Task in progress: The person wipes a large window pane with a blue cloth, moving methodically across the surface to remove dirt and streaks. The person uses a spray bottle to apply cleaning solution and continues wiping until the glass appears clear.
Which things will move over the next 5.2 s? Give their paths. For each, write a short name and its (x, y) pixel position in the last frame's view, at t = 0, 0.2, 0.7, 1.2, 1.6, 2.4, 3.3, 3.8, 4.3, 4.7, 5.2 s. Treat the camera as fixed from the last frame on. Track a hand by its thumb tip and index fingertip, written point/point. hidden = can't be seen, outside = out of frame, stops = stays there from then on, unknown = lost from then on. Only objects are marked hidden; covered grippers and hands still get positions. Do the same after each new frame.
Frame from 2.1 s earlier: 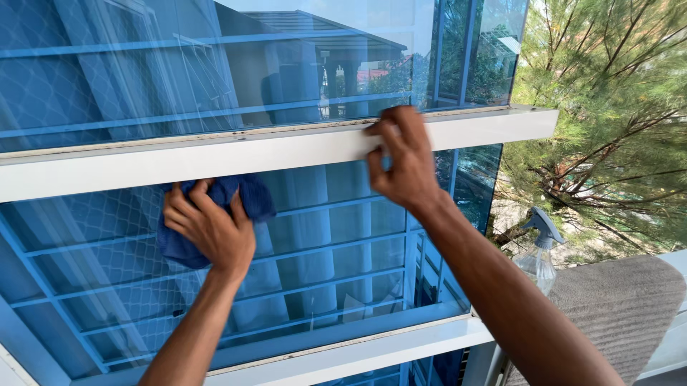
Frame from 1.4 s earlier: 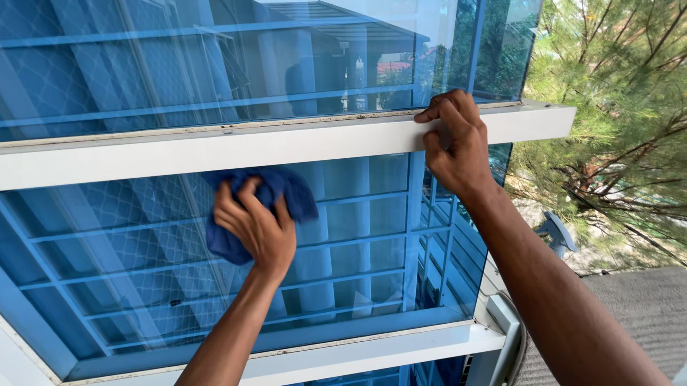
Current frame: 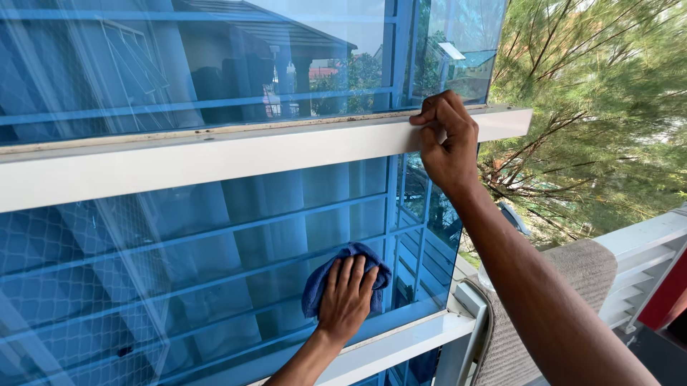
blue cloth: (346, 279) (335, 262) (280, 227) (318, 207) (352, 249) (362, 254) (381, 253) (405, 193) (417, 219) (431, 176) (436, 262)
left hand: (370, 284)/(374, 265) (359, 266)/(363, 245) (310, 220)/(296, 202) (343, 193)/(328, 175) (376, 242)/(364, 226) (384, 258)/(387, 235) (404, 256)/(411, 237) (433, 198)/(434, 174) (435, 234)/(441, 206) (399, 273)/(398, 247) (357, 385)/(365, 369)
right hand: (436, 129)/(422, 124) (433, 129)/(422, 124) (432, 131)/(419, 125) (429, 128)/(417, 125) (419, 131)/(413, 127) (441, 109)/(441, 109) (449, 119)/(449, 118) (453, 124)/(443, 114) (426, 267)/(438, 224) (421, 179)/(433, 146) (429, 264)/(439, 243)

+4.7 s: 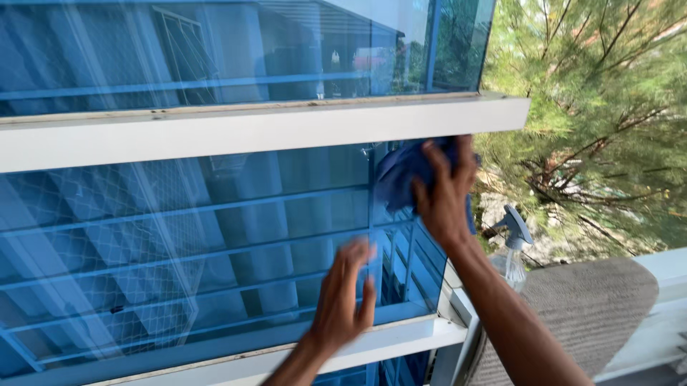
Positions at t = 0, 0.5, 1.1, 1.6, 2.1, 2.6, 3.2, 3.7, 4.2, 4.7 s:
blue cloth: (424, 180) (425, 272) (434, 249) (421, 291) (420, 260) (397, 317) (433, 266) (432, 316) (378, 235) (349, 343)
left hand: (371, 277)/(372, 251) (332, 384)/(341, 369) (340, 365)/(340, 360) (338, 362)/(336, 359) (340, 362)/(339, 358) (320, 372)/(327, 362) (312, 375)/(313, 363) (314, 373)/(314, 361) (312, 371)/(311, 356) (310, 364)/(310, 356)
right hand: (415, 182)/(426, 148) (418, 273)/(430, 252) (429, 243)/(442, 224) (415, 297)/(422, 275) (416, 261)/(424, 239) (390, 324)/(407, 300) (436, 275)/(457, 253) (429, 320)/(455, 295) (383, 235)/(391, 209) (347, 352)/(336, 330)

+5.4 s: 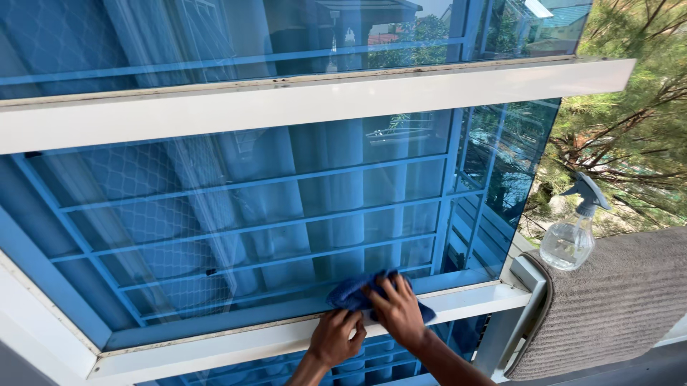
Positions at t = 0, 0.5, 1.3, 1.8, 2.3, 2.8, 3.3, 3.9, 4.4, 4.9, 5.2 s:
blue cloth: (376, 296) (339, 227) (246, 239) (217, 307) (193, 321) (117, 315) (193, 330) (392, 283) (482, 254) (480, 260) (492, 258)
left hand: (361, 324)/(357, 324) (264, 334)/(264, 319) (181, 329)/(166, 323) (120, 327)/(95, 328) (115, 340)/(76, 332) (112, 345)/(73, 341) (103, 345)/(91, 337) (209, 344)/(183, 336) (378, 315)/(374, 300) (374, 316)/(376, 314) (369, 311)/(370, 315)
right hand: (376, 304)/(363, 285) (348, 227)/(335, 204) (256, 243)/(237, 220) (229, 312)/(202, 297) (161, 356)/(139, 348) (112, 342)/(84, 323) (183, 352)/(159, 341) (404, 294)/(380, 282) (478, 258)/(475, 240) (477, 265)/(480, 248) (487, 263)/(506, 252)

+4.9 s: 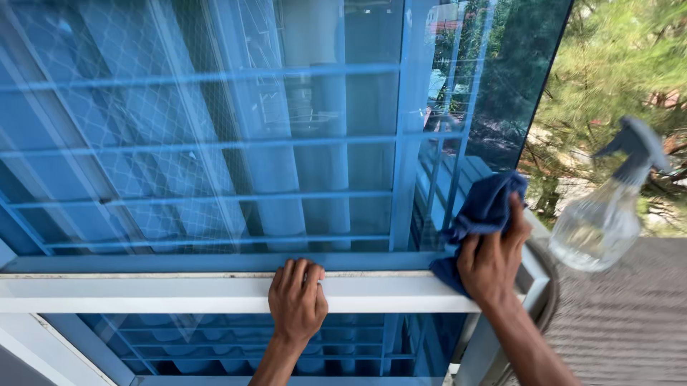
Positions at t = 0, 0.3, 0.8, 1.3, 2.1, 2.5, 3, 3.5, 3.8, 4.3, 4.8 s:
blue cloth: (481, 223) (494, 212) (437, 308) (415, 327) (405, 318) (399, 334) (413, 281) (385, 350) (404, 281) (390, 342) (390, 318)
left hand: (316, 280)/(318, 277) (297, 266)/(296, 270) (284, 254)/(284, 260) (276, 244)/(277, 254) (275, 243)/(277, 256) (275, 244)/(276, 256) (273, 238)/(278, 251) (273, 239)/(276, 249) (273, 238)/(275, 250) (272, 236)/(275, 247) (275, 233)/(276, 244)
right hand: (477, 230)/(482, 204) (486, 220)/(517, 203) (443, 303)/(448, 310) (414, 330)/(417, 316) (401, 314)/(382, 301) (370, 345)/(356, 326) (395, 280)/(381, 270) (379, 353)/(350, 351) (395, 282)/(375, 269) (380, 341)/(349, 350) (379, 329)/(356, 319)

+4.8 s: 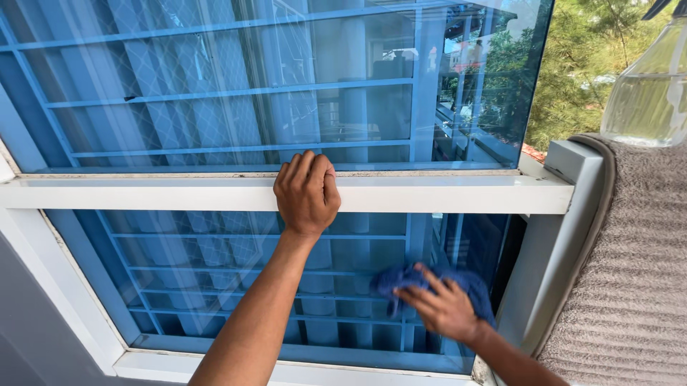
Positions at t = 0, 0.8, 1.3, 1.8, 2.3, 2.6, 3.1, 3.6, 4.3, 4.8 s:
blue cloth: (433, 292) (411, 267) (421, 268) (430, 308) (441, 241) (420, 332) (376, 231) (332, 261) (447, 253) (437, 299)
left hand: (323, 167)/(323, 178) (326, 175)/(323, 179) (300, 159)/(293, 170) (297, 158)/(288, 171) (298, 174)/(283, 169) (283, 178)/(264, 164) (270, 186)/(266, 165) (263, 189)/(263, 167) (270, 187)/(268, 168) (260, 182)/(261, 160)
right hand: (422, 306)/(397, 291) (392, 276)/(371, 260) (412, 269)/(378, 268) (423, 316)/(395, 304) (419, 253)/(407, 225) (406, 355)/(387, 328) (358, 239)/(342, 214) (331, 270)/(297, 262) (429, 258)/(411, 243) (424, 303)/(416, 277)

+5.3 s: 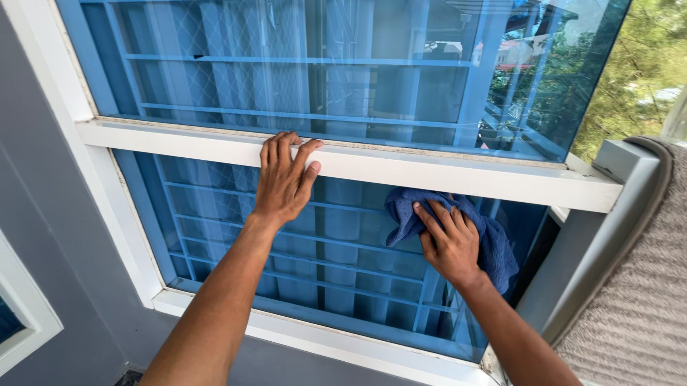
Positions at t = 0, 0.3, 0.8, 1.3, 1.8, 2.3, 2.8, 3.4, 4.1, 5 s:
blue cloth: (451, 231) (441, 256) (402, 221) (345, 218) (295, 186) (306, 254) (298, 211) (296, 198) (268, 193) (250, 182)
left hand: (317, 164)/(320, 144) (316, 166)/(321, 146) (326, 164)/(320, 123) (331, 253)/(323, 210) (325, 187)/(304, 165) (328, 260)/(316, 237) (317, 214)/(296, 196) (298, 179)/(269, 170) (285, 174)/(249, 170) (260, 164)/(227, 161)
right hand: (428, 230)/(416, 207) (418, 258)/(409, 231) (390, 230)/(361, 209) (344, 237)/(314, 206) (362, 123)/(346, 90) (358, 113)/(357, 98) (361, 117)/(358, 102) (319, 120)/(309, 81) (261, 110)/(261, 103) (268, 106)/(276, 111)

